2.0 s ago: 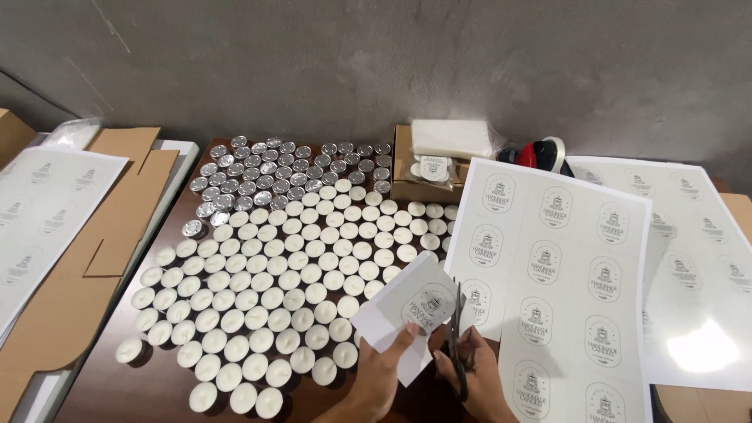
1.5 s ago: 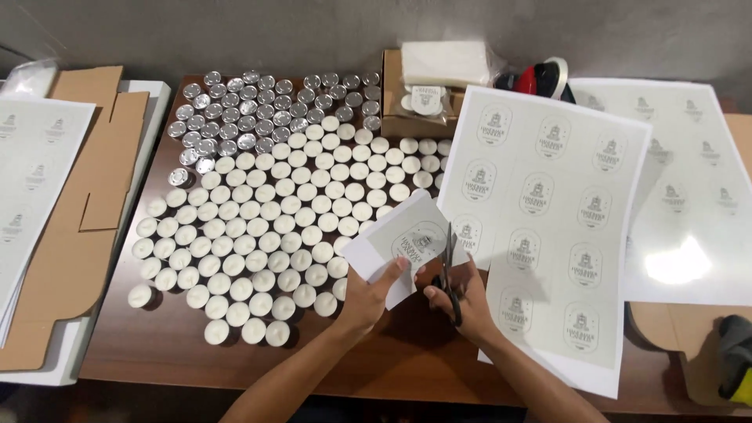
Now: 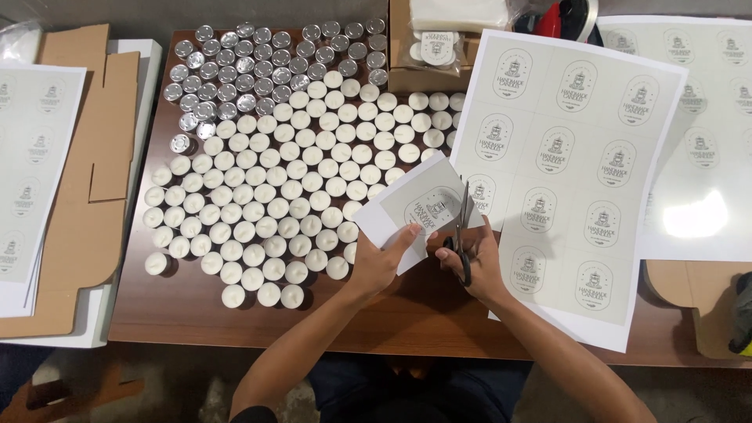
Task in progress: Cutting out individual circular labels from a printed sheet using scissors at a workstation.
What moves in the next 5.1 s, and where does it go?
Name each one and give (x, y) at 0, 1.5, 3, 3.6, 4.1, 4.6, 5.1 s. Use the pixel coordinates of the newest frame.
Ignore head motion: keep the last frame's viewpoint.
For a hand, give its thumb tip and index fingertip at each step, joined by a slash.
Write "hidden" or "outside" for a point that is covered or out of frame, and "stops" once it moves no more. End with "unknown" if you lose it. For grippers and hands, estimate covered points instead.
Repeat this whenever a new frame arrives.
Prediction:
black-handled scissors: (459, 233) (457, 238) (454, 241) (453, 240) (452, 242) stops
small paper piece with one printed label: (414, 211) (407, 209) (402, 211) (402, 212) (400, 214) stops
left hand: (429, 229)/(420, 207) (416, 224)/(410, 205) (410, 225)/(405, 206) (404, 225)/(401, 207) (408, 231)/(403, 211) (402, 229)/(398, 212) (397, 228)/(394, 213)
right hand: (435, 248)/(459, 209) (434, 254)/(457, 222) (433, 260)/(460, 224) (433, 260)/(457, 225) (432, 263)/(453, 227) (431, 267)/(449, 231) (430, 267)/(447, 233)

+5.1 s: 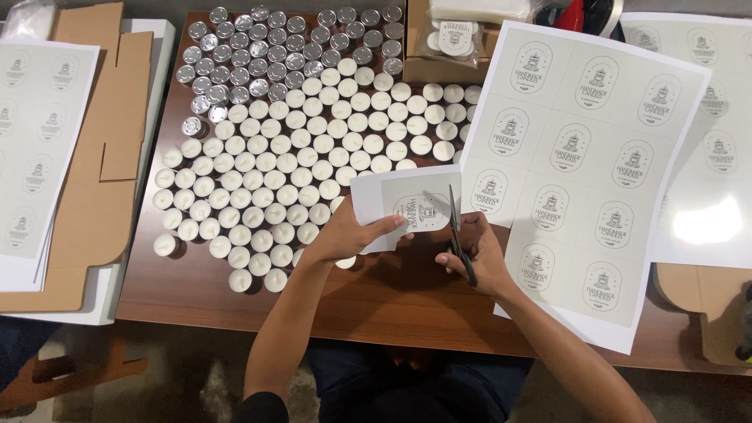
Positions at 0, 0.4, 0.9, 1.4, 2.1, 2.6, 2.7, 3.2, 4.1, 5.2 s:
small paper piece with one printed label: (407, 206) (408, 207) (407, 209) (409, 207) (423, 204) (412, 202) (413, 202) (410, 197) stops
left hand: (408, 218)/(405, 203) (413, 217)/(406, 201) (408, 220)/(403, 202) (385, 202)/(394, 197) (459, 243)/(449, 224) (447, 221)/(440, 211) (447, 222)/(441, 214) (442, 224)/(432, 211) (432, 224)/(431, 216) (429, 214)/(430, 205)
right hand: (437, 259)/(456, 226) (437, 258)/(456, 222) (436, 261)/(455, 224) (438, 258)/(453, 236) (442, 251)/(458, 232) (433, 253)/(453, 229) (433, 254)/(453, 230) (436, 255)/(454, 240) stops

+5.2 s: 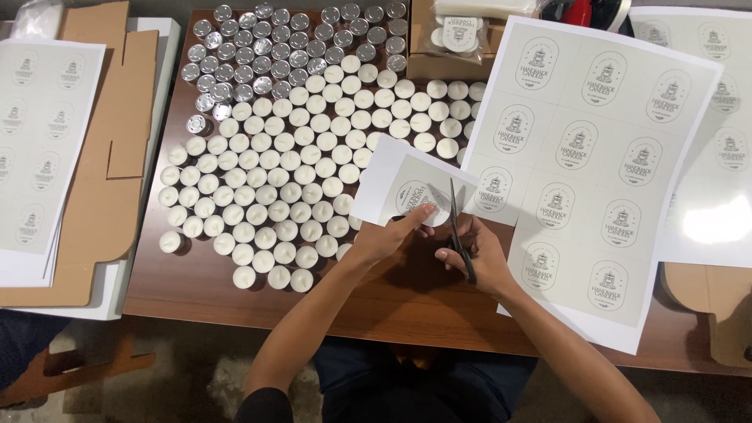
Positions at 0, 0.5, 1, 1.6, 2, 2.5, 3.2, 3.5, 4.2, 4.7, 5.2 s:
small paper piece with one printed label: (411, 188) (412, 187) (412, 188) (412, 190) (411, 189) (410, 191) (407, 191) (406, 191) (406, 191) (404, 191) (424, 170)
left hand: (432, 211)/(433, 202) (433, 208)/(434, 195) (433, 209)/(435, 199) (432, 210)/(435, 202) (432, 210)/(435, 203) (429, 211)/(432, 210) (423, 214)/(425, 213) (422, 215)/(424, 211) (424, 217)/(426, 213) (418, 220)/(419, 218) (435, 211)/(431, 214)

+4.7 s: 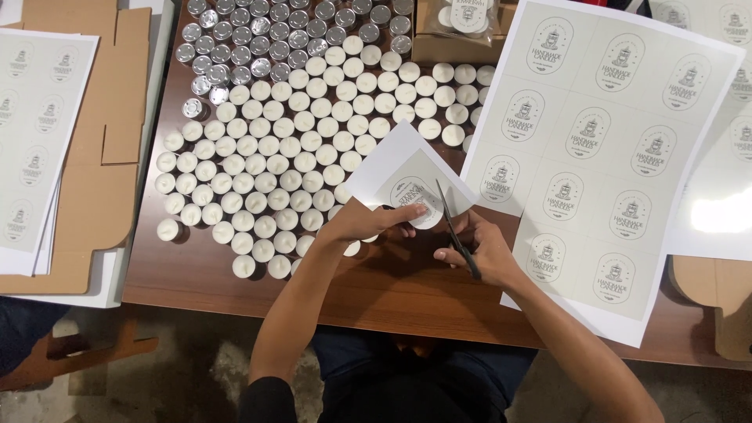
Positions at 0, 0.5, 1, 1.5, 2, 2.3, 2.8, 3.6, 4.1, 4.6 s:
black-handled scissors: (452, 230) (464, 219) (456, 223) stops
small paper piece with one printed label: (410, 180) (430, 158) (421, 161) (422, 161) (421, 163) stops
left hand: (424, 210)/(425, 208) (441, 200)/(437, 203) (442, 192)/(444, 207) (442, 193)/(445, 206) (440, 195)/(442, 207) (438, 195)/(439, 207) (437, 197)/(437, 211) (438, 202)/(438, 213) stops
right hand: (434, 254)/(449, 236) (442, 239)/(461, 228) (435, 245)/(455, 234) (439, 246)/(455, 230) stops

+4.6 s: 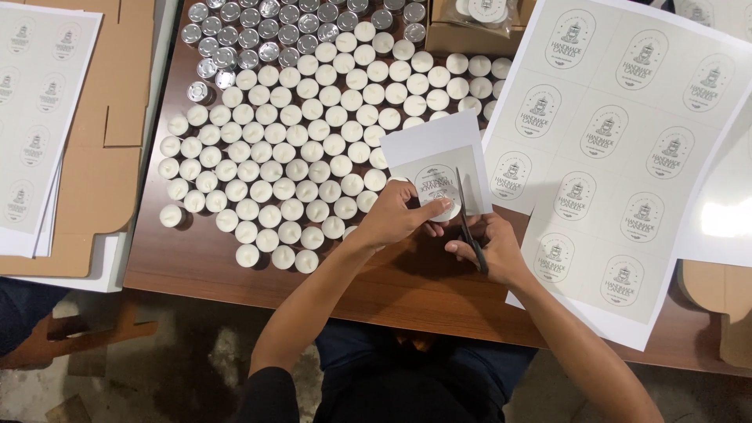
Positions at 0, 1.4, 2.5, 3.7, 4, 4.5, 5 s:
left hand: (449, 204)/(448, 215) (436, 196)/(436, 203) (446, 195)/(445, 198) (440, 203)/(443, 205) (449, 198)/(449, 201) (444, 202)/(445, 206) (451, 202)/(452, 204)

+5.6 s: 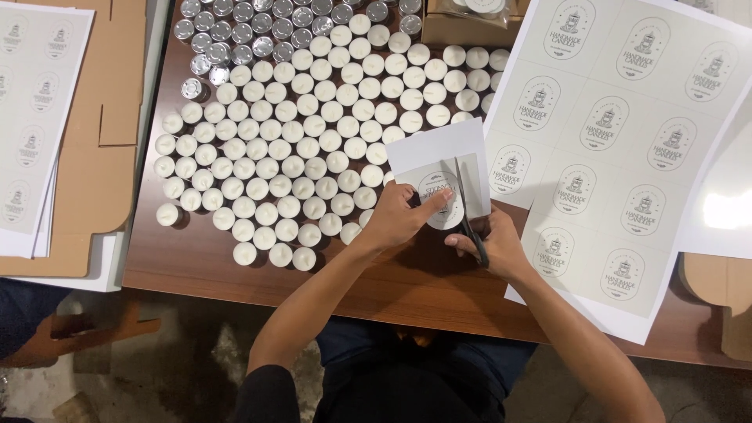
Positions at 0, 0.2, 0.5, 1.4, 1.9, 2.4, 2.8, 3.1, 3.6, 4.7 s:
black-handled scissors: (465, 213) (467, 212) (463, 212) (475, 228) (478, 220) (471, 220) stops
small paper piece with one printed label: (438, 169) (440, 169) (437, 163) (414, 155) (436, 171) (440, 176) (441, 178) (440, 178) (440, 179) (441, 185)
left hand: (448, 199)/(450, 198) (447, 203)/(448, 203) (452, 183)/(436, 213) (425, 178)/(418, 201) (438, 195)/(439, 209) (440, 207)/(444, 216) (445, 207)/(451, 215) (448, 206)/(456, 212) (446, 208)/(452, 217) (439, 211)/(448, 217)
right hand: (450, 238)/(462, 226) (445, 239)/(459, 224) (445, 239)/(459, 226) (469, 262)/(478, 243) (465, 251)/(476, 234) (460, 250)/(472, 229) (459, 252)/(473, 229) (460, 252)/(472, 229) (458, 250)/(471, 231) (457, 257)/(471, 232)

